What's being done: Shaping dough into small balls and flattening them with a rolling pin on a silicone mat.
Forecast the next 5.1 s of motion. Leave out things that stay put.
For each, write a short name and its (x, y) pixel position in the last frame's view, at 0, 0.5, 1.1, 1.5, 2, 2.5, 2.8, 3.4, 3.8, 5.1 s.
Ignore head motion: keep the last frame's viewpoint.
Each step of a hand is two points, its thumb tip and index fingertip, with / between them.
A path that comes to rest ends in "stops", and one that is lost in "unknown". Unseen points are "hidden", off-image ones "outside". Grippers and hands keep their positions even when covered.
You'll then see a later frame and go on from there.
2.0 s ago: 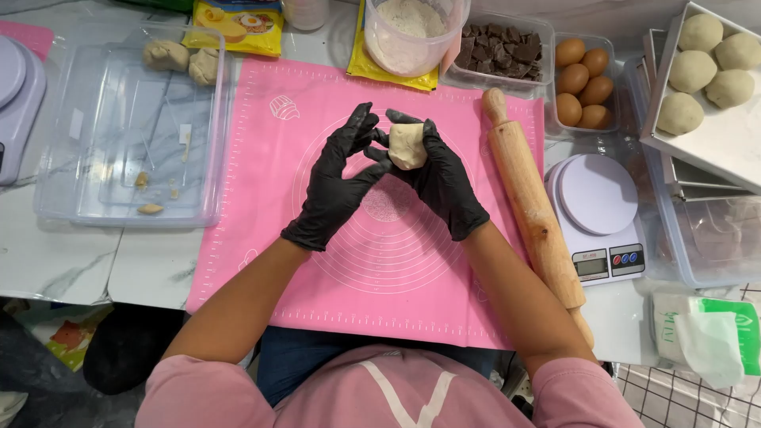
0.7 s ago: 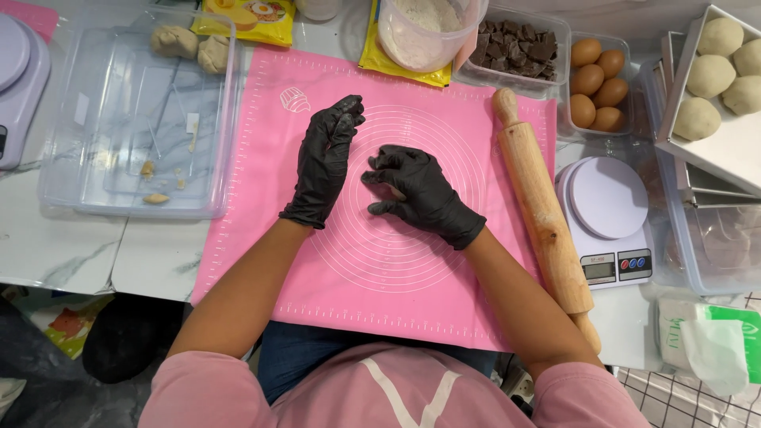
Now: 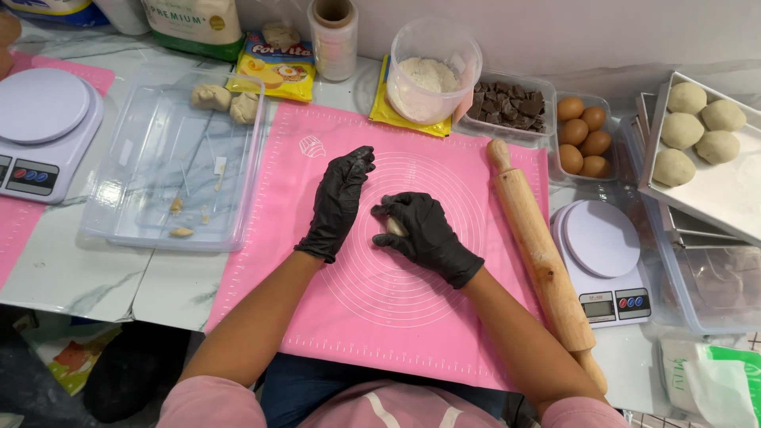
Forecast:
pale dough ball: (396, 225) (395, 227) (399, 226) (392, 228) (400, 224) (407, 225) (405, 224) (410, 220) (409, 218) (419, 223)
left hand: (363, 162)/(370, 151) (367, 164)/(375, 157) (370, 167)/(374, 156) (375, 170)/(375, 163) (371, 167)/(378, 157) (397, 210)/(398, 236) (405, 202)/(406, 187) (399, 217)/(393, 196) (405, 214)/(394, 191) (416, 230)/(416, 210)
right hand: (370, 243)/(376, 206) (372, 228)/(380, 219) (380, 250)/(371, 212) (368, 247)/(373, 217) (385, 251)/(378, 191) (437, 173)/(430, 153) (413, 199)/(409, 175) (449, 189)/(430, 169) (446, 189)/(433, 169) (439, 185)/(419, 165)

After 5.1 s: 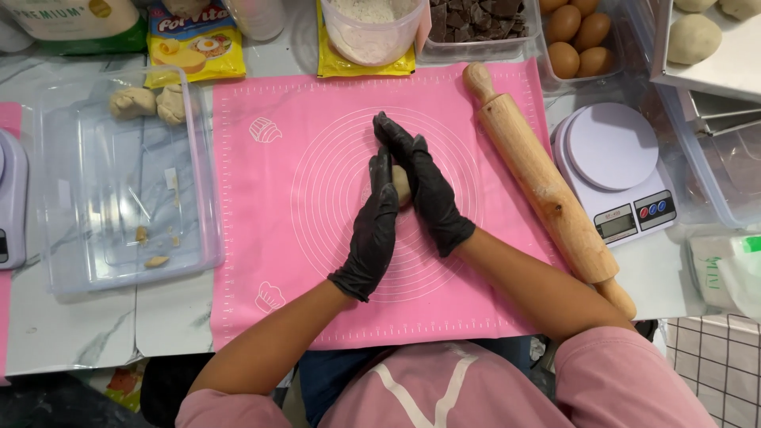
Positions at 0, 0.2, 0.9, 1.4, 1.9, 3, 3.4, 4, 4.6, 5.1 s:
pale dough ball: (400, 185) (396, 185) (400, 188) (393, 187) (396, 195) (381, 206) (380, 205) (378, 204) (378, 202) (383, 211)
left hand: (399, 193)/(393, 172) (377, 176)/(375, 151) (382, 184)/(381, 157) (361, 165)/(348, 142) (365, 146)/(362, 128) (332, 140)/(348, 124) (333, 140)/(349, 125) (327, 137)/(345, 123) (324, 138)/(340, 122) (328, 152)/(339, 126)
right hand: (411, 138)/(384, 119) (424, 134)/(395, 117) (423, 144)/(390, 127) (379, 146)/(364, 133) (376, 176)/(373, 147) (377, 247)/(355, 167) (363, 242)/(346, 171) (368, 222)/(349, 180) (395, 190)/(381, 145) (383, 224)/(374, 146)

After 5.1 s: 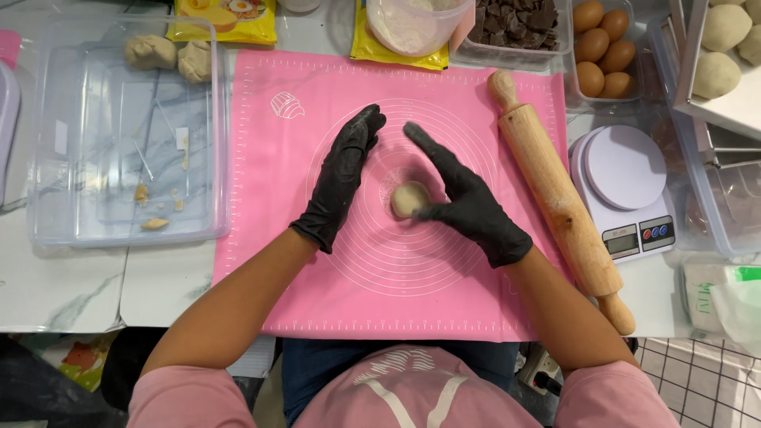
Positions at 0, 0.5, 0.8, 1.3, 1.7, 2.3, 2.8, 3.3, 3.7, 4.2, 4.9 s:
left hand: (360, 134)/(372, 110) (401, 185)/(403, 152) (403, 177)/(401, 142) (370, 110)/(371, 93) (316, 67)/(304, 47) (315, 51)/(306, 48) (355, 70)/(351, 36) (366, 127)/(366, 103) (375, 136)/(375, 111) stops
right hand: (410, 213)/(412, 133) (467, 139)/(430, 115) (446, 151)/(416, 129) (432, 153)/(419, 140) (547, 127)/(584, 127) (558, 114)/(578, 112) (457, 156)/(456, 121) (399, 213)/(388, 174) (392, 212)/(391, 163) (408, 219)/(396, 165) (414, 250)/(391, 163)

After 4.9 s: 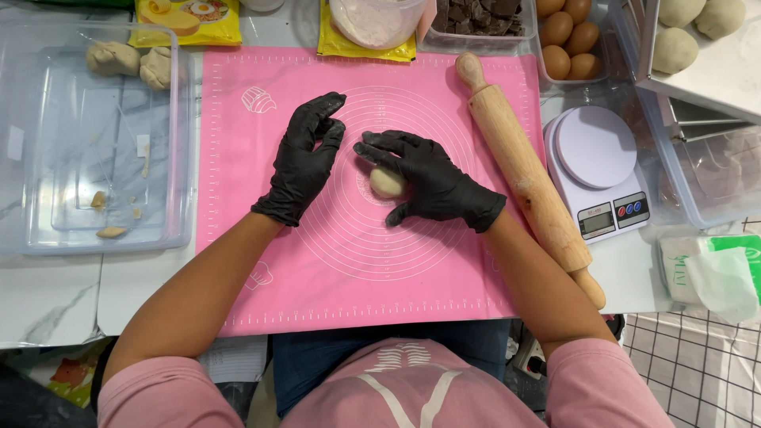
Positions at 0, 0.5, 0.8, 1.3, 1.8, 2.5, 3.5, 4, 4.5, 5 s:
right hand: (386, 236)/(357, 150) (375, 216)/(356, 158) (377, 218)/(354, 157) (381, 231)/(357, 149) (382, 227)/(357, 151) (375, 205)/(361, 166) (374, 213)/(354, 172) (366, 193)/(348, 172) (360, 193)/(359, 184) (382, 214)/(360, 152)

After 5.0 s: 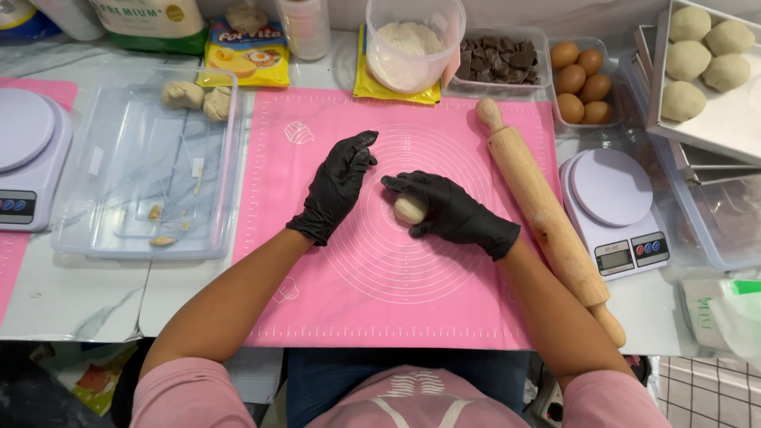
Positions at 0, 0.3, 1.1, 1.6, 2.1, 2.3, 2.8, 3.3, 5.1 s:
left hand: (362, 150)/(370, 130) (360, 147)/(366, 127) (381, 187)/(401, 167) (348, 177)/(367, 149) (346, 176)/(361, 145) (351, 176)/(366, 146) (345, 177)/(364, 148) (341, 177)/(360, 146) (363, 170)/(376, 142)
right hand: (402, 238)/(385, 181) (409, 223)/(401, 151) (451, 164)/(409, 155) (391, 242)/(379, 196) (382, 244)/(371, 194) (379, 239)/(370, 201) (404, 237)/(389, 190) (388, 229)/(380, 178) (459, 177)/(440, 151)

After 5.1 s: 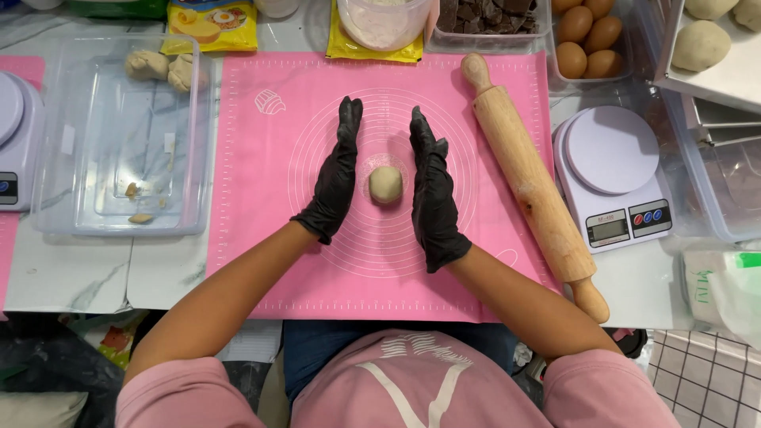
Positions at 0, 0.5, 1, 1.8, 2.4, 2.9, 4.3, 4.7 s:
left hand: (341, 140)/(353, 109) (348, 153)/(360, 123) (383, 162)/(375, 135) (349, 177)/(357, 146) (382, 195)/(375, 164) (373, 189)/(358, 159) (371, 169)/(366, 138) (367, 174)/(364, 139)
right hand: (434, 147)/(418, 117) (412, 158)/(408, 129) (431, 135)/(407, 113) (431, 136)/(412, 113) (399, 138)/(387, 114) (415, 157)/(410, 129) (430, 131)/(410, 108) (420, 132)/(388, 114)

